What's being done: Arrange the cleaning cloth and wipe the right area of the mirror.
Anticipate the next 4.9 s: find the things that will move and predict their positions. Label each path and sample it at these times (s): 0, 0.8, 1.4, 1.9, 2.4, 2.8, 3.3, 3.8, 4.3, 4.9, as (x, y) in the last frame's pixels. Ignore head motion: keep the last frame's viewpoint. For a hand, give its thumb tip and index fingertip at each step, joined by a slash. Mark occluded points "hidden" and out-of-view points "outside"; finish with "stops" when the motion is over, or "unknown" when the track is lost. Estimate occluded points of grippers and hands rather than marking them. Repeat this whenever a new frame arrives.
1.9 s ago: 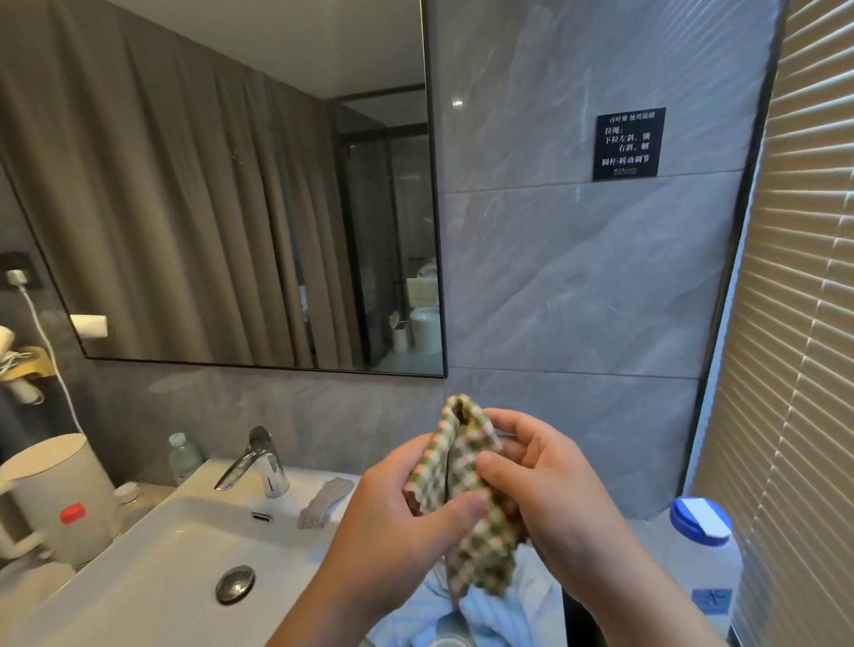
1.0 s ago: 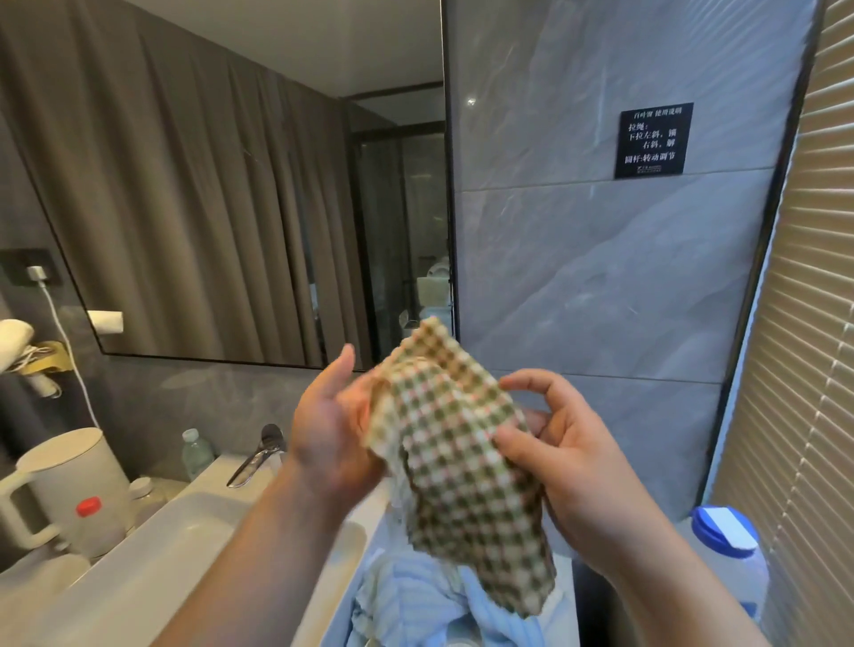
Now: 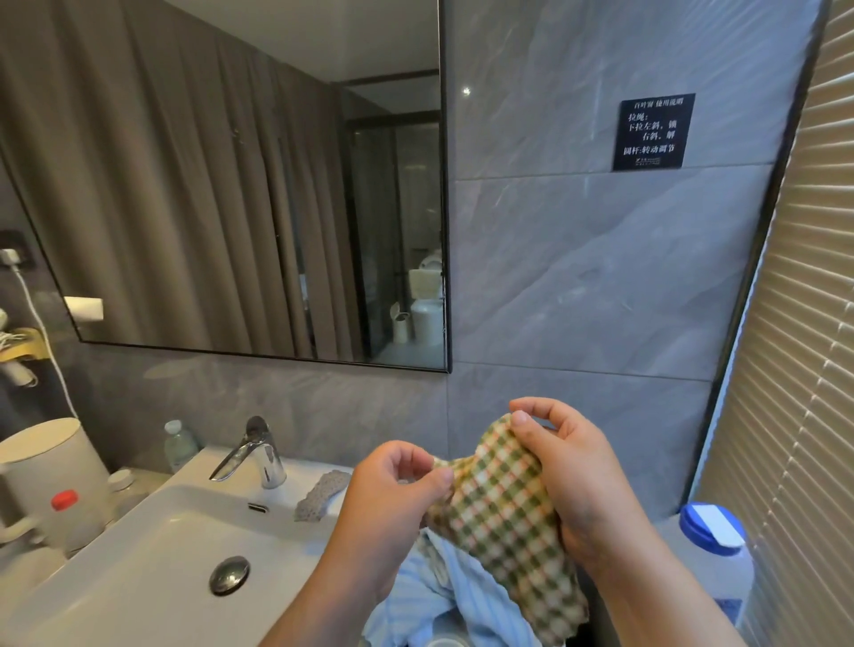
green checkered cleaning cloth: (507, 520) (470, 502) (492, 504) (465, 513) (474, 521) (459, 504) (458, 492) (464, 489) (460, 491) (445, 493)
left hand: (458, 473)/(441, 470) (428, 439)/(404, 407) (457, 470)/(435, 449) (448, 474)/(427, 418) (448, 470)/(437, 438) (445, 466)/(429, 430) (436, 467)/(428, 437) (438, 481)/(433, 441) (429, 477)/(431, 434) (402, 435)/(411, 442)
right hand: (508, 416)/(503, 405) (488, 454)/(488, 407) (512, 429)/(512, 392) (490, 469)/(489, 421) (493, 434)/(495, 417) (492, 466)/(488, 421) (483, 471)/(498, 415) (493, 465)/(498, 403) (493, 481)/(476, 426) (490, 429)/(489, 448)

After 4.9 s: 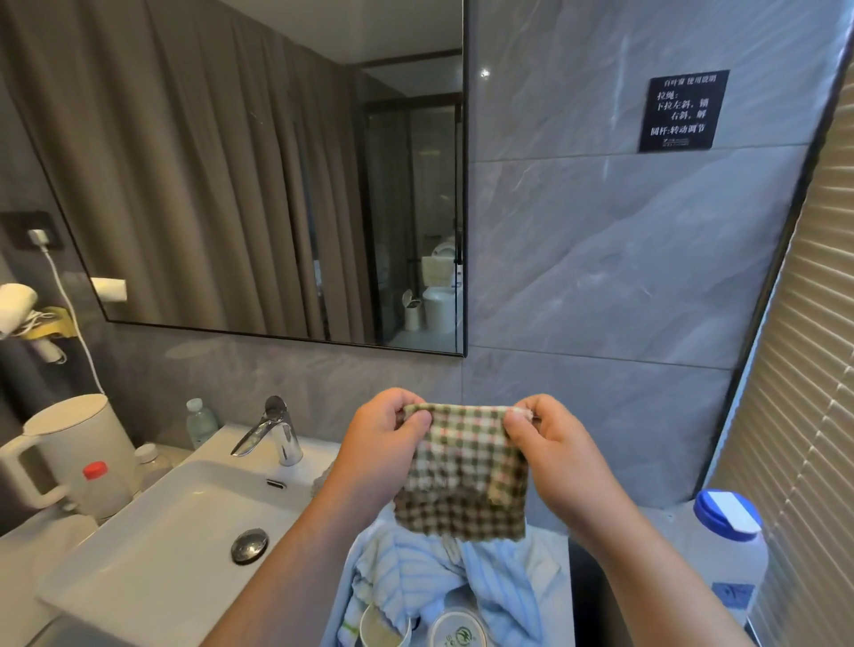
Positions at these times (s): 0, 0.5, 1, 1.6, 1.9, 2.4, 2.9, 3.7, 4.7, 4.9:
green checkered cleaning cloth: (463, 470) (460, 455) (464, 455) (456, 440) (465, 450) (462, 455) (455, 464) (440, 419) (374, 197) (375, 154)
left hand: (421, 413)/(430, 420) (432, 441)/(434, 423) (414, 420)/(421, 437) (443, 450)/(441, 439) (447, 448)/(440, 449) (447, 453)/(457, 427) (444, 450)/(434, 435) (439, 433)/(441, 404) (383, 204)/(367, 194) (375, 163)/(372, 145)
right hand: (508, 409)/(507, 427) (478, 431)/(470, 412) (521, 424)/(503, 429) (479, 419)/(490, 403) (489, 444)/(481, 431) (479, 452)/(462, 422) (474, 429)/(476, 445) (479, 425)/(483, 415) (502, 125)/(505, 81) (501, 124)/(504, 76)

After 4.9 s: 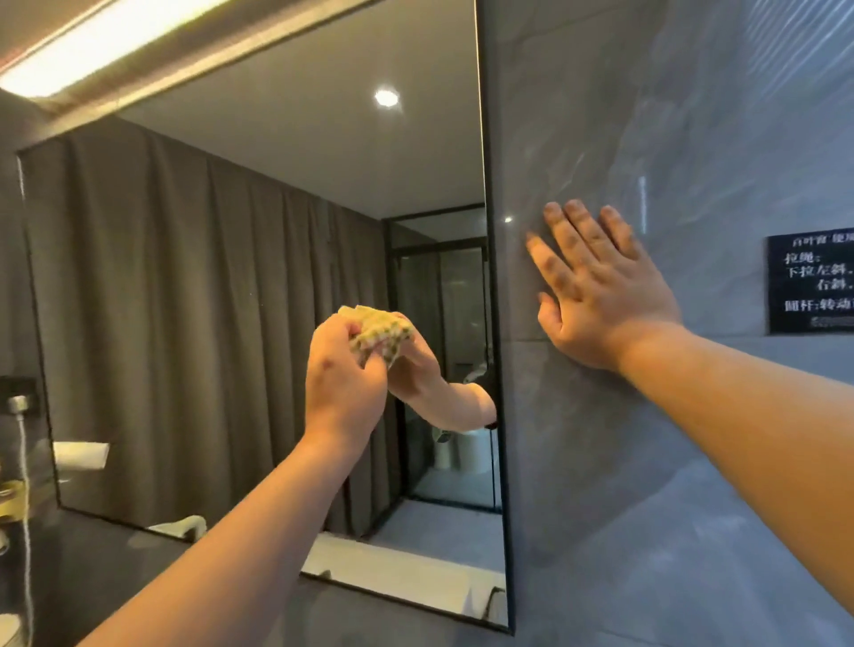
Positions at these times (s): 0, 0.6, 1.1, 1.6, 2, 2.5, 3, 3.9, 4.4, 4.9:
green checkered cleaning cloth: (374, 334) (444, 315) (421, 317) (467, 381) (422, 224) (433, 250) (368, 72) (390, 28) (247, 164) (242, 118)
left hand: (374, 343)/(369, 324) (458, 353)/(459, 313) (439, 339)/(427, 315) (465, 411)/(485, 381) (422, 240)/(420, 209) (442, 264)/(445, 233) (375, 85)/(383, 76) (396, 37)/(397, 8) (248, 168)/(242, 153) (238, 117)/(235, 111)
right hand: (543, 294)/(541, 236) (544, 291)/(541, 231) (541, 289)/(540, 226) (542, 289)/(539, 228) (535, 291)/(540, 230) (509, 184)/(524, 152) (496, 188)/(518, 157) (494, 186)/(519, 143) stops

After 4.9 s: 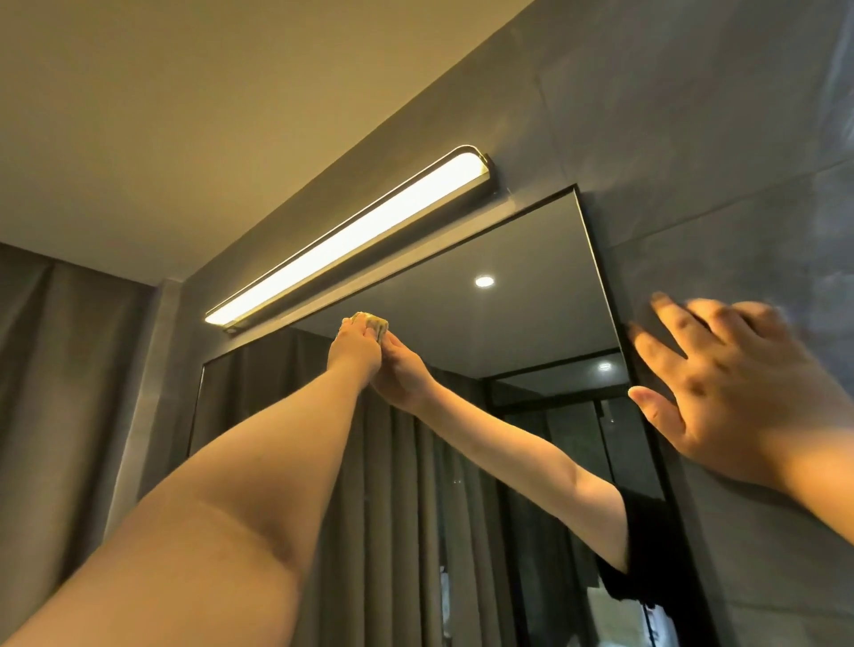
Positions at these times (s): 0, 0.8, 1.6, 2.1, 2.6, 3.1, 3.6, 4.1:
green checkered cleaning cloth: (370, 327) (397, 309) (384, 449) (518, 528) (478, 480) (602, 624) (428, 516) (324, 510)
left hand: (368, 327)/(364, 321) (400, 307)/(413, 307) (387, 459)/(380, 427) (532, 557)/(534, 509) (483, 492)/(480, 455) outside/(620, 613) (429, 536)/(427, 500) (324, 517)/(332, 504)
right hand: (636, 385)/(651, 331) (635, 387)/(650, 328) (635, 387)/(653, 323) (641, 415)/(664, 352) (669, 474)/(679, 408) (682, 527)/(688, 455) stops

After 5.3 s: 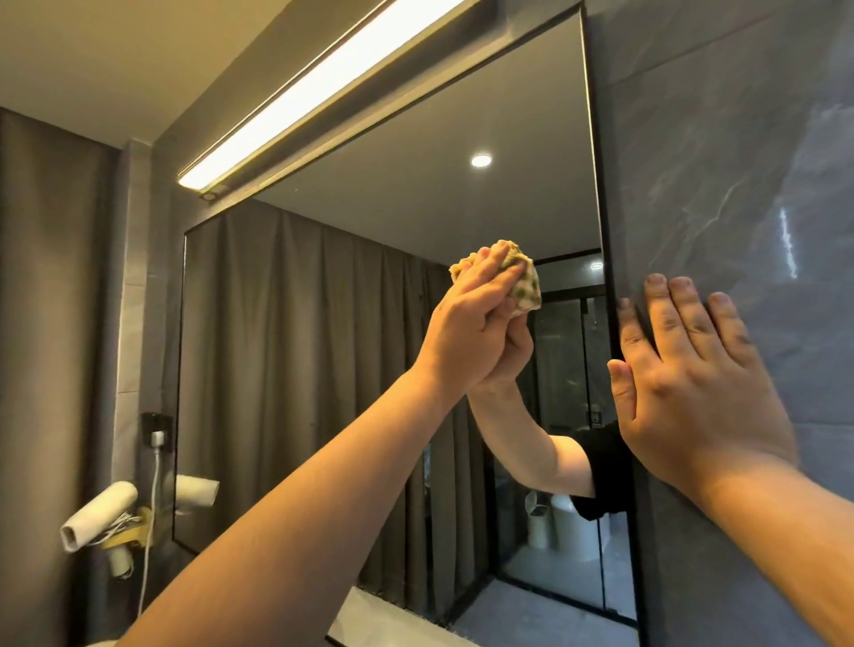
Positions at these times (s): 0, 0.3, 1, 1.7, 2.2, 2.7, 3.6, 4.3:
green checkered cleaning cloth: (502, 273) (458, 261) (355, 303) (538, 371) (490, 190) (492, 300) (464, 151) (561, 286)
left hand: (514, 293)/(517, 246) (457, 283)/(468, 248) (360, 303)/(375, 301) (533, 406)/(560, 373) (493, 202)/(501, 177) (495, 317)/(506, 279) (462, 160)/(466, 132) (561, 310)/(576, 282)

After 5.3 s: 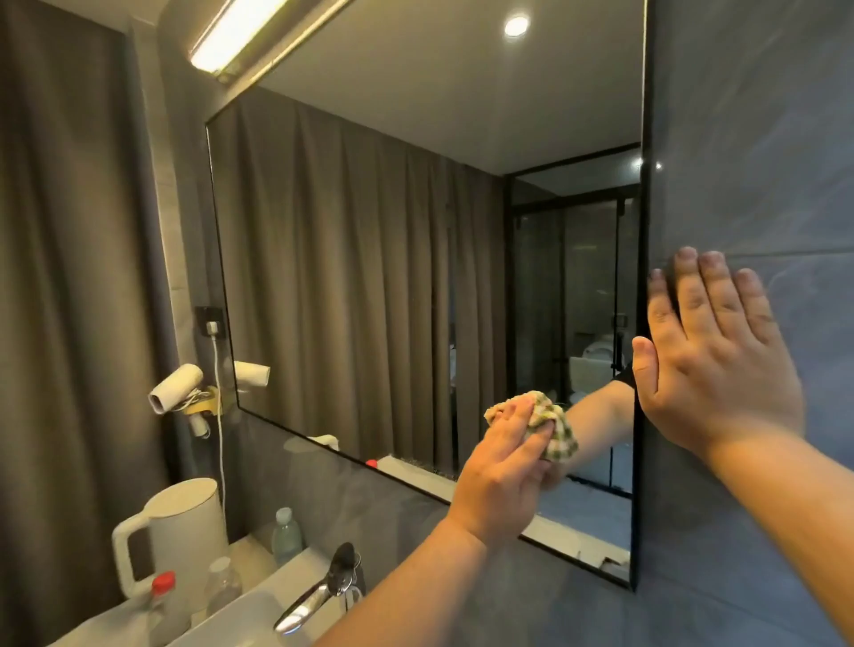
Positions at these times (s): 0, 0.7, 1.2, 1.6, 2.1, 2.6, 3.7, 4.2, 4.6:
green checkered cleaning cloth: (536, 424) (470, 470) (370, 435) (446, 468) (501, 504) (588, 549) (476, 455) (606, 560) (451, 493)
left hand: (539, 449)/(544, 415) (476, 489)/(453, 451) (372, 447)/(372, 437) (448, 484)/(425, 456) (502, 534)/(488, 487) (612, 589)/(583, 528) (481, 470)/(459, 434) (613, 607)/(625, 554) (451, 515)/(434, 475)
right hand: (644, 334)/(669, 267) (634, 354)/(663, 282) (634, 351)/(660, 286) (634, 355)/(667, 287) (638, 370)/(664, 300) (636, 371)/(661, 305) (637, 372)/(664, 307) (636, 375)/(662, 308) (637, 384)/(666, 318)

